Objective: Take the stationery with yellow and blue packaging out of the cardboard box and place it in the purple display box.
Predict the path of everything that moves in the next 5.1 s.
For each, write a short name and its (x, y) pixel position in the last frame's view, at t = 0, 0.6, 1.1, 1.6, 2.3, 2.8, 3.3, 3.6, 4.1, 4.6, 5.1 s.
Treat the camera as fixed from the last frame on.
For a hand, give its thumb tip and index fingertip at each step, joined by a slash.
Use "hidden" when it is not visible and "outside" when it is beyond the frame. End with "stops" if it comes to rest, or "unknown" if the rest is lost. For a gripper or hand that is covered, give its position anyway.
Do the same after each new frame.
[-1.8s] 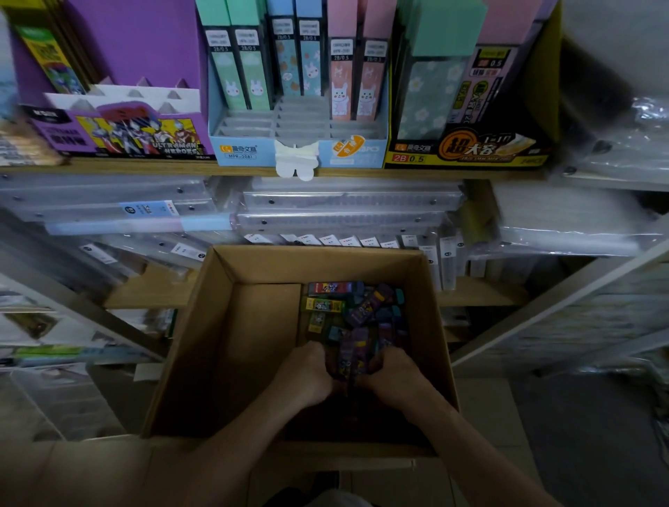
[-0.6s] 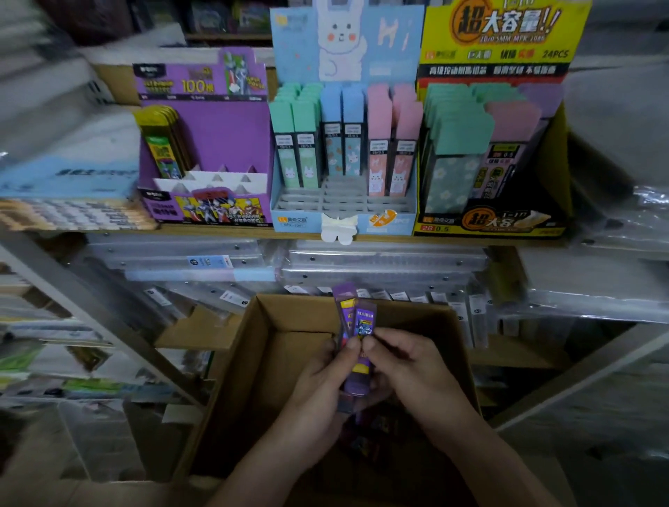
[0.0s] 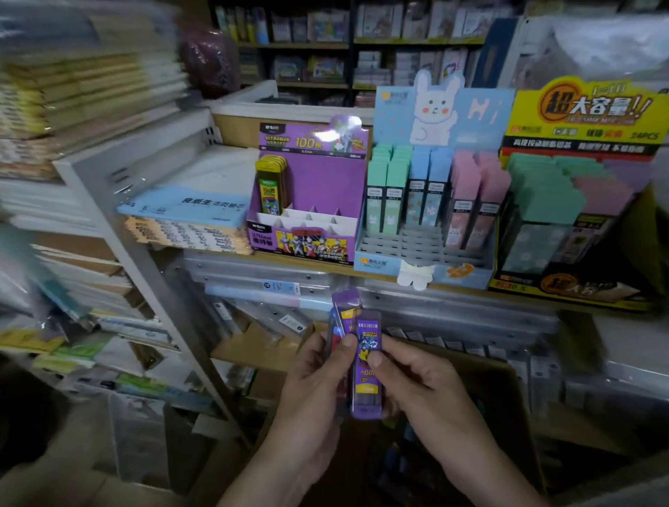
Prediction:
purple pencil lead case: (367, 366) (300, 312) (248, 228) (280, 176) (286, 182) (291, 188) (295, 177) (295, 177) (295, 177) (295, 177) hidden
purple pencil lead case: (347, 335) (266, 299) (194, 251) (177, 219) (185, 208) (194, 211) (221, 214) (244, 214) (296, 215) (301, 188) (295, 164)
blue pencil lead case with red label: (333, 337) (246, 298) (180, 245) (163, 218) (170, 209) (178, 211) (197, 214) (216, 219) (257, 228) (218, 205) (200, 198)
left hand: (353, 339)/(362, 335) (265, 293)/(274, 282) (190, 240)/(212, 245) (171, 211)/(200, 218) (183, 198)/(206, 204) (186, 198)/(217, 205) (212, 207)/(239, 209) (233, 212)/(256, 210) (269, 214)/(292, 205) (229, 186)/(248, 180) (205, 181)/(220, 190)
right hand: (369, 354)/(360, 326) (306, 304)/(298, 284) (250, 246)/(261, 232) (297, 156)/(286, 151) (296, 161)/(300, 153) (298, 180)/(304, 177) (241, 184)/(240, 200) (262, 184)/(264, 201) (311, 181)/(304, 194) (315, 160)/(319, 155) (307, 142)/(314, 138)

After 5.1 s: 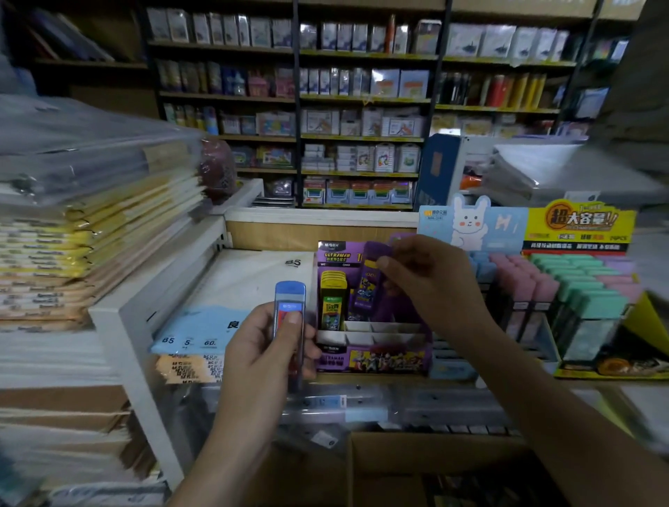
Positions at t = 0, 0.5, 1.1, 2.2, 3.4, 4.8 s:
purple pencil lead case: (368, 281) (359, 299) stops
blue pencil lead case with red label: (289, 332) (296, 326) (313, 316) (351, 292) (382, 300) (384, 298)
left hand: (292, 313)/(310, 321) (295, 309)/(314, 311) (306, 296)/(318, 289) (338, 268)/(337, 255) (389, 290)/(378, 277) outside
right hand: (382, 262)/(385, 256) (369, 283)/(380, 271) (364, 304)/(367, 310) (472, 352)/(467, 346) (474, 357)/(472, 351) outside

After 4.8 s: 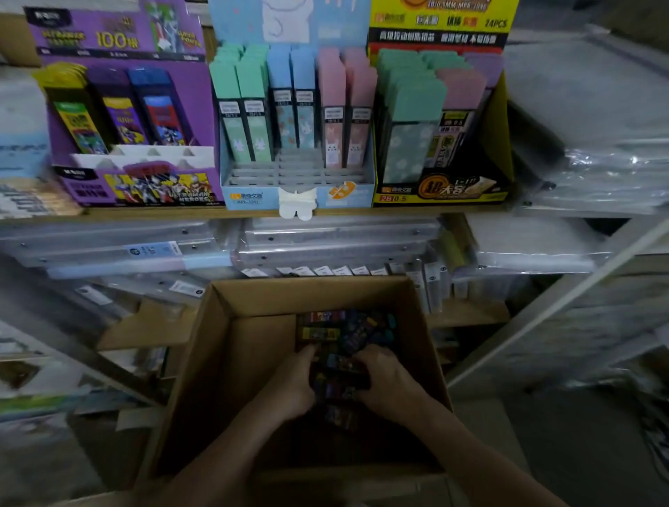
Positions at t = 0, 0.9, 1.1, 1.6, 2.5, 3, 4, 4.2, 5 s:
teal pencil lead case: hidden (334, 392) (337, 392) (336, 382) (268, 307) (192, 253) (109, 144) (145, 76) (183, 93)
blue pencil lead case with red label: hidden hidden hidden hidden (233, 305) (96, 257) (9, 185) (12, 175) (68, 171)
blue pencil lead case with red label: hidden hidden hidden hidden (223, 277) (73, 229) outside outside (33, 142)
left hand: (335, 395)/(324, 347) (323, 388)/(313, 360) (324, 383)/(313, 359) (319, 373)/(317, 364) (231, 283)/(252, 270) (91, 233)/(131, 228) (46, 187)/(64, 168) (17, 164)/(56, 145) (77, 155)/(88, 139)
right hand: (350, 389)/(350, 358) (334, 392)/(348, 365) (333, 397)/(348, 370) (325, 398)/(339, 376) (250, 296)/(255, 285) (166, 222)/(154, 207) (122, 80)/(126, 84) (165, 20)/(163, 18) (172, 51)/(173, 39)

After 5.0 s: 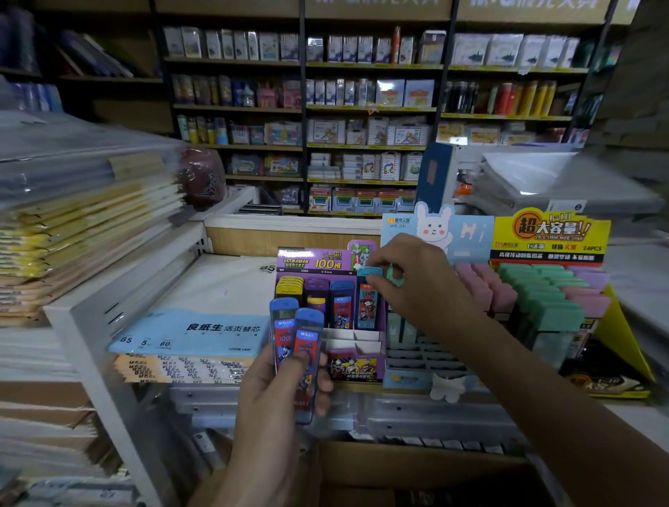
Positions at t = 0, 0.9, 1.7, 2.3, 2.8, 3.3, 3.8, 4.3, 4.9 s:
blue pencil lead case with red label: (305, 365) (326, 351) (352, 289) (340, 297) (341, 303) (343, 307) (343, 307) hidden hidden
blue pencil lead case with red label: (283, 341) (295, 340) (270, 337) (270, 338) (281, 342) (288, 302) (336, 279) (340, 295) (339, 293)
left hand: (304, 348)/(321, 341) (320, 342)/(327, 324) (276, 329)/(294, 325) (279, 330)/(291, 319) (291, 336)/(295, 324) (289, 293)/(305, 295) (336, 278)/(352, 253) (333, 291)/(343, 275) (334, 289)/(333, 279)
right hand: (368, 274)/(367, 266) (343, 296)/(342, 297) (357, 265)/(358, 257) (342, 280)/(342, 270) (341, 298)/(350, 283) (404, 306)/(400, 299) (439, 364)/(434, 364) (441, 367)/(435, 369) (443, 368)/(435, 370)

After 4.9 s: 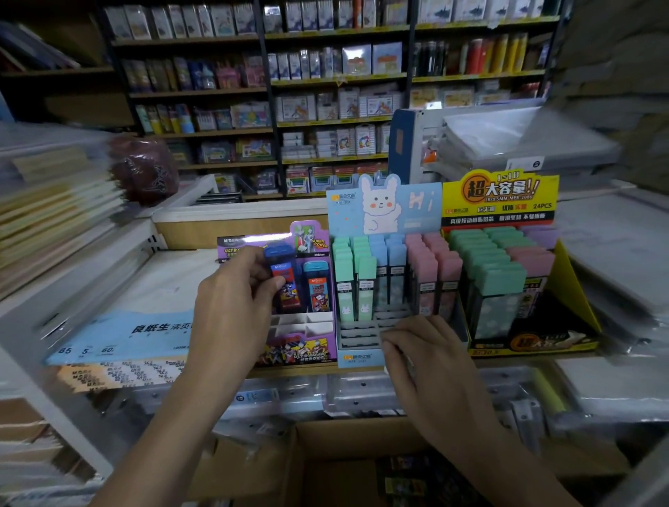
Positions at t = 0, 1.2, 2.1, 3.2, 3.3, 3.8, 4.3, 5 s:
blue pencil lead case with red label: hidden hidden hidden outside outside outside outside (445, 500)
yellow pencil lead case: hidden hidden hidden outside outside outside outside (426, 491)
left hand: (277, 275)/(275, 265) (283, 296)/(279, 247) outside/(431, 497) outside outside outside outside (436, 499)/(441, 491)
right hand: (392, 343)/(387, 345) (392, 347)/(385, 349) (517, 493)/(504, 493) outside outside outside outside (447, 506)/(447, 483)

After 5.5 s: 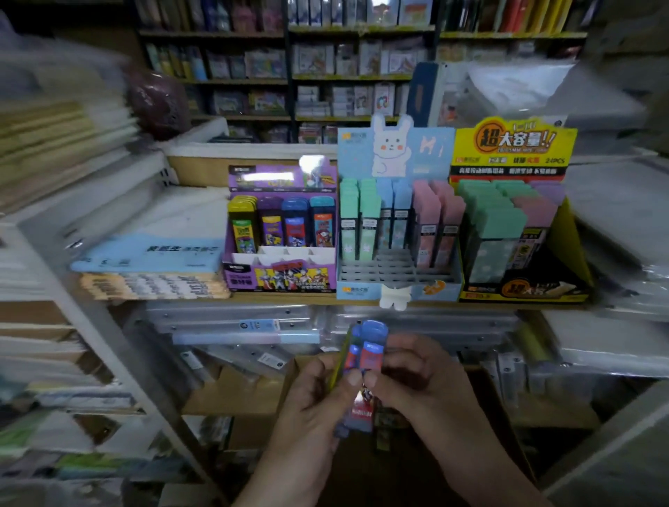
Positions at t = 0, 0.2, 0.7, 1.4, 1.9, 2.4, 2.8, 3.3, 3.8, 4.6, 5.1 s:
blue pencil lead case with red label: (367, 376) (331, 357) (283, 276) (288, 203) (286, 208) (286, 207) (288, 206) (294, 208) (291, 213) (285, 224) (275, 200)
blue pencil lead case with red label: (351, 361) (310, 345) (230, 305) (210, 257) (215, 242) (213, 245) (210, 244) (211, 244) (212, 246) (229, 249) (256, 248)
yellow pencil lead case: (340, 364) (294, 345) (211, 287) (192, 247) (197, 238) (193, 237) (192, 237) (193, 236) (194, 238) (205, 241) (230, 242)
left hand: (369, 374)/(362, 359) (324, 356)/(321, 334) (225, 294)/(238, 287) (215, 249)/(216, 243) (212, 248)/(223, 238) (208, 245)/(219, 236) (208, 243)/(219, 236) (209, 244)/(219, 236) (210, 245)/(221, 239) (224, 250)/(223, 238) (253, 258)/(247, 241)
right hand: (363, 381)/(374, 347) (333, 327)/(332, 314) (299, 248)/(301, 241) (298, 183)/(296, 171) (292, 188)/(295, 169) (291, 188)/(295, 170) (295, 185)/(301, 166) (302, 188)/(300, 170) (299, 188)/(297, 170) (299, 202)/(307, 196) (272, 226)/(285, 224)

